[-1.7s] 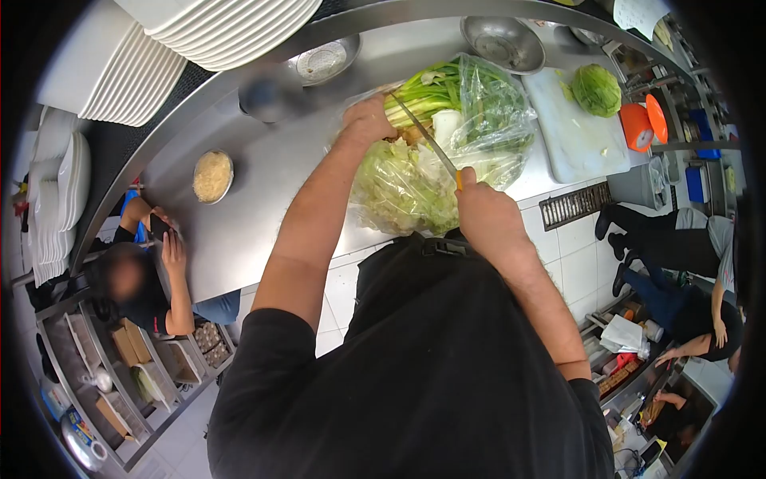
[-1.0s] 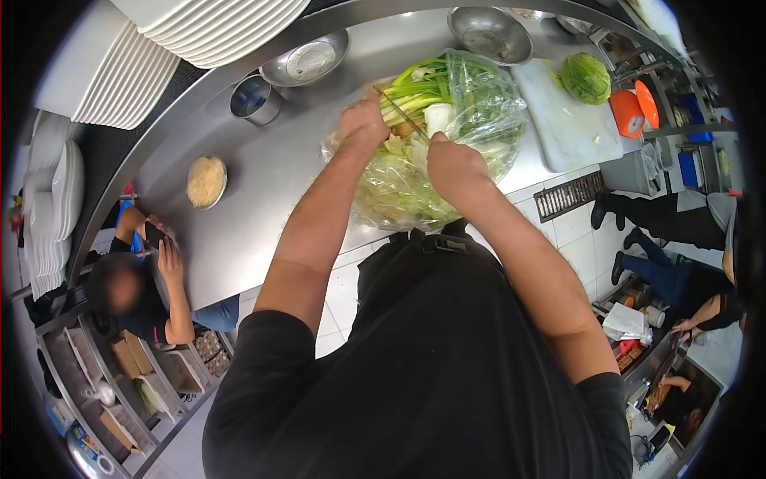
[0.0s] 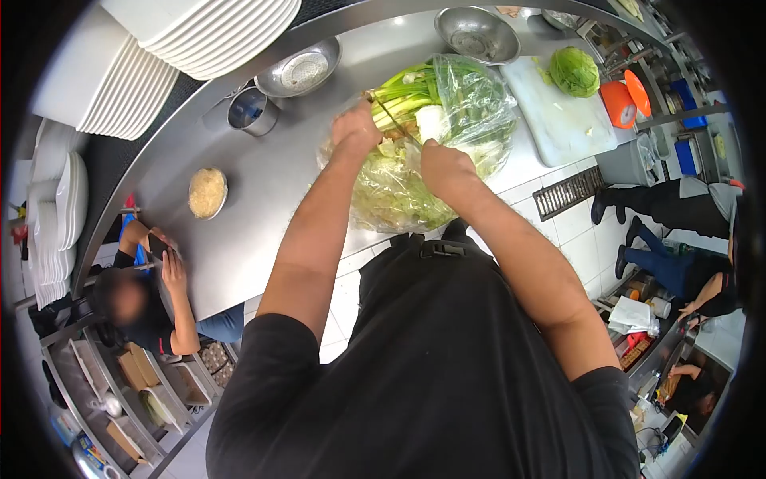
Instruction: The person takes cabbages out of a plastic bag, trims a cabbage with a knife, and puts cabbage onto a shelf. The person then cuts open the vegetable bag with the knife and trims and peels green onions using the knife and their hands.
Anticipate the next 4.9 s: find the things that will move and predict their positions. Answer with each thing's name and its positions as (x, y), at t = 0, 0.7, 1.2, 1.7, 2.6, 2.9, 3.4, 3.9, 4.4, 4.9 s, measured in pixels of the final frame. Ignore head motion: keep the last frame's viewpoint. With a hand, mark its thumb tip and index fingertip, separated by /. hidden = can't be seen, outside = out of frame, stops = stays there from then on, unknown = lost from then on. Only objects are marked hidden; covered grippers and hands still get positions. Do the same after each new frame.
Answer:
orange-handled knife: (410, 138) (417, 144) (425, 148) (430, 146) (429, 147) (430, 150) (438, 152) (442, 153) (446, 154) (438, 155)
left hand: (376, 129)/(366, 111) (382, 136)/(365, 112) (381, 132)/(359, 104) (379, 146)/(372, 110) (377, 149)/(381, 126) (375, 149)/(382, 135) (377, 144)/(383, 137) (379, 147)/(387, 136) (377, 149)/(386, 135) (379, 150)/(390, 142)
right hand: (434, 167)/(438, 157) (445, 178)/(447, 169) (456, 193)/(452, 184) (459, 184)/(456, 179) (458, 190)/(453, 184) (457, 192)/(454, 185) (464, 189)/(466, 180) (467, 189)/(469, 181) (470, 188)/(472, 181) (460, 192)/(463, 180)

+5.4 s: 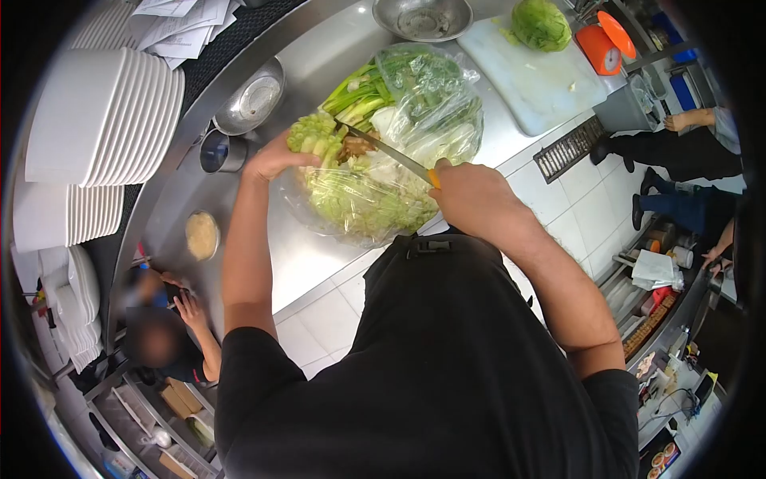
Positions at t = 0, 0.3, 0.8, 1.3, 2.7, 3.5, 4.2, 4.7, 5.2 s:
orange-handled knife: (405, 160) (406, 163) (406, 169) (414, 166) (484, 166) (479, 172) (441, 168) (441, 167) (429, 175)
bunch of green onion root ends: (318, 139) (296, 133) (255, 170) (256, 189) (343, 148) (335, 152) (330, 155) (331, 156) (334, 160)
left hand: (317, 160)/(324, 128) (293, 142)/(284, 115) (226, 189)/(217, 159) (228, 207)/(228, 177) (303, 180)/(288, 170) (324, 158)/(312, 150) (314, 158)/(304, 151) (322, 160)/(315, 155) (326, 161)/(318, 155)
right hand: (437, 193)/(450, 182) (443, 197)/(457, 187) (444, 202)/(458, 188) (444, 209)/(463, 200) (516, 193)/(525, 184) (514, 199)/(526, 189) (476, 191)/(485, 178) (481, 198)/(491, 182) (465, 201)/(472, 181)

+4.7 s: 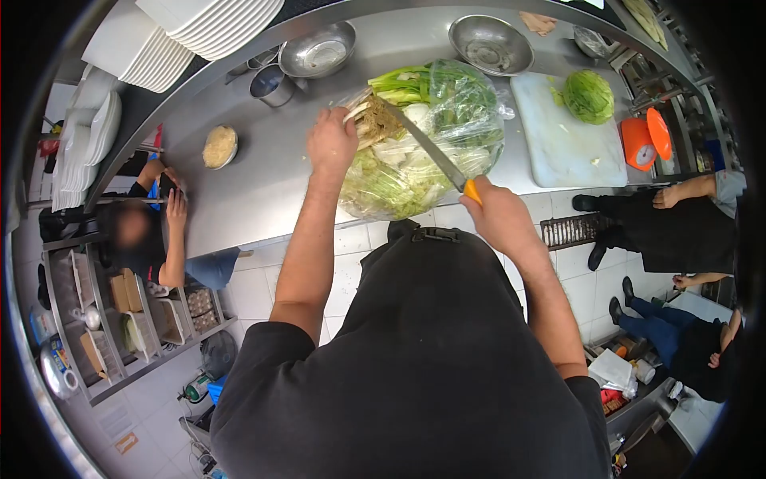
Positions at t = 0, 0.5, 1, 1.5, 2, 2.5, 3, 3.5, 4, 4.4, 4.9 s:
orange-handled knife: (443, 162) (430, 164) (414, 152) (399, 140) (457, 146) (550, 197) (571, 202) (575, 203) (591, 193) (577, 159) (573, 116)
thin green onion stalk: (352, 115) (353, 117) (348, 116) (350, 114) (325, 122) (489, 129) (562, 132) (549, 118) (539, 114) (533, 97) (526, 110)
left hand: (351, 121)/(347, 114) (353, 122)/(349, 115) (352, 119)/(346, 111) (349, 116)/(346, 114) (322, 110)/(329, 101) (507, 126)/(510, 114) (565, 144)/(571, 135) (542, 121)/(541, 108) (543, 123)/(537, 115) (540, 111)/(531, 104) (528, 123)/(521, 116)
right hand: (466, 200)/(480, 193) (451, 197)/(464, 185) (433, 183)/(448, 177) (411, 163)/(426, 160) (466, 179)/(481, 186) (552, 222)/(553, 234) (576, 229)/(578, 240) (584, 228)/(587, 238) (585, 220)/(592, 220) (578, 188)/(585, 185) (577, 148)/(580, 141)

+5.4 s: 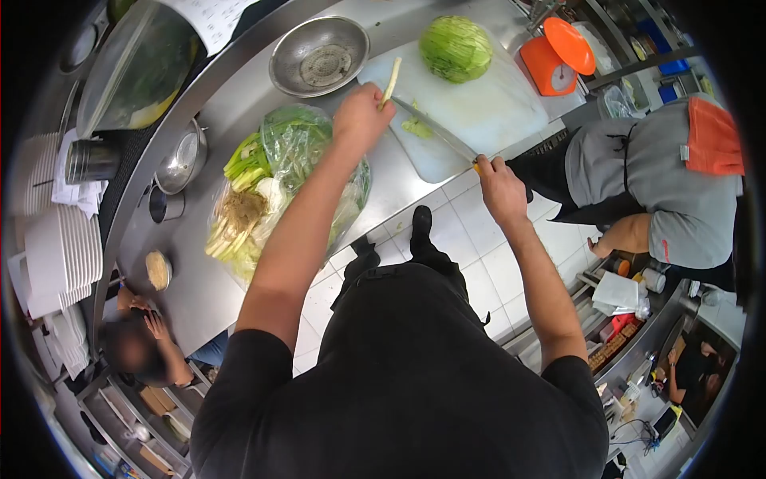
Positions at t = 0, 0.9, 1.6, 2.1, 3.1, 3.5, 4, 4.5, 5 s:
orange-handled knife: (456, 144) (465, 197) (425, 174) (397, 177) (312, 212) (301, 233) (303, 233) (281, 230) (275, 231)
thin green onion stalk: (390, 86) (462, 99) stops
small cabbage leaf scraps: (416, 127) (439, 130) hidden hidden hidden hidden hidden hidden hidden
left hand: (389, 106)/(377, 100) (441, 104)/(440, 90) (428, 108)/(413, 83) (353, 109)/(339, 77) (225, 243)/(219, 235) (235, 249)/(227, 246) stops
right hand: (488, 176)/(484, 162) (475, 222)/(471, 224) (427, 190)/(429, 196) (398, 203)/(400, 203) (322, 250)/(331, 235) (308, 265)/(312, 249) (306, 263)/(313, 248) (285, 259)/(292, 245) (282, 258)/(288, 243)

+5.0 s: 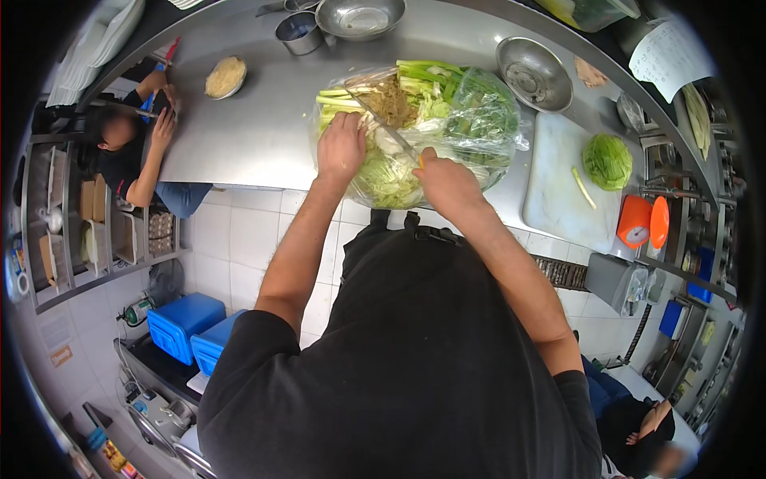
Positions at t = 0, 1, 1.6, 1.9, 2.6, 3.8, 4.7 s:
orange-handled knife: (405, 146) (405, 146) (429, 143) (443, 147) (543, 182) (539, 190) (539, 190)
thin green onion stalk: (584, 188) (584, 188) (584, 188) (584, 188) (584, 188) (581, 192) (442, 118)
thick green onion stalk: (345, 115) (322, 114) (346, 117) (350, 116) (350, 115) (386, 127) (416, 95)
left hand: (363, 130)/(359, 118) (323, 125)/(317, 117) (347, 126)/(353, 121) (346, 120)/(361, 117) (343, 121)/(357, 117) (392, 135)/(392, 134) (438, 115)/(437, 111)
right hand: (420, 173)/(432, 167) (418, 174)/(433, 168) (440, 174)/(458, 172) (452, 177)/(469, 175) (536, 206)/(545, 206) (586, 203)/(592, 198) (452, 144)/(461, 136)

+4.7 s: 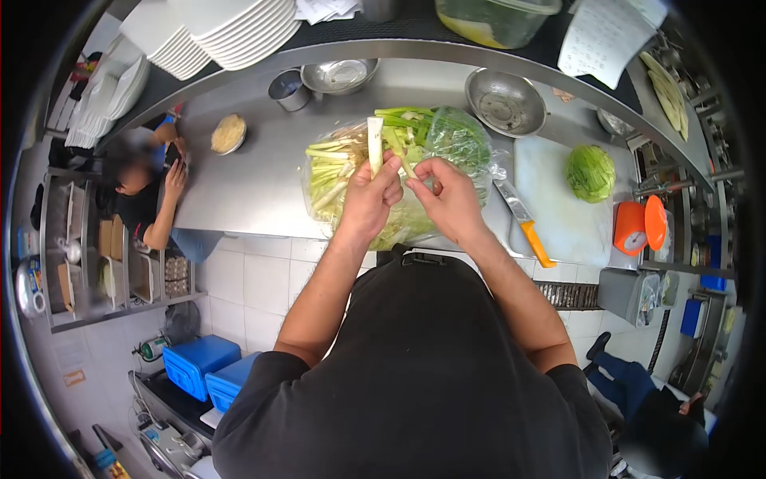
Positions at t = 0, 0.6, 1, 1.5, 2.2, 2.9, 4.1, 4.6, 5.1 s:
thin green onion stalk: (405, 163) (380, 153) (384, 154) (389, 173) (388, 177) (387, 157) (372, 153) (325, 147) (311, 148)
thick green onion stalk: (375, 146) (357, 144) (360, 145) (363, 148) (365, 147) (365, 148) (348, 141) (277, 139) (259, 142)
left hand: (396, 161)/(395, 158) (382, 157)/(380, 155) (389, 163)/(385, 159) (382, 163)/(383, 162) (380, 163)/(384, 166) (388, 161)/(381, 159) (375, 152)/(370, 144) (299, 136)/(305, 137) (276, 138)/(287, 138)
right hand: (411, 185)/(420, 176) (380, 156)/(384, 148) (391, 155)/(390, 153) (393, 153)/(393, 154) (390, 158)/(390, 156) (393, 151)/(390, 154) (382, 145)/(375, 145) (425, 154)/(418, 152) (396, 167)/(403, 151)

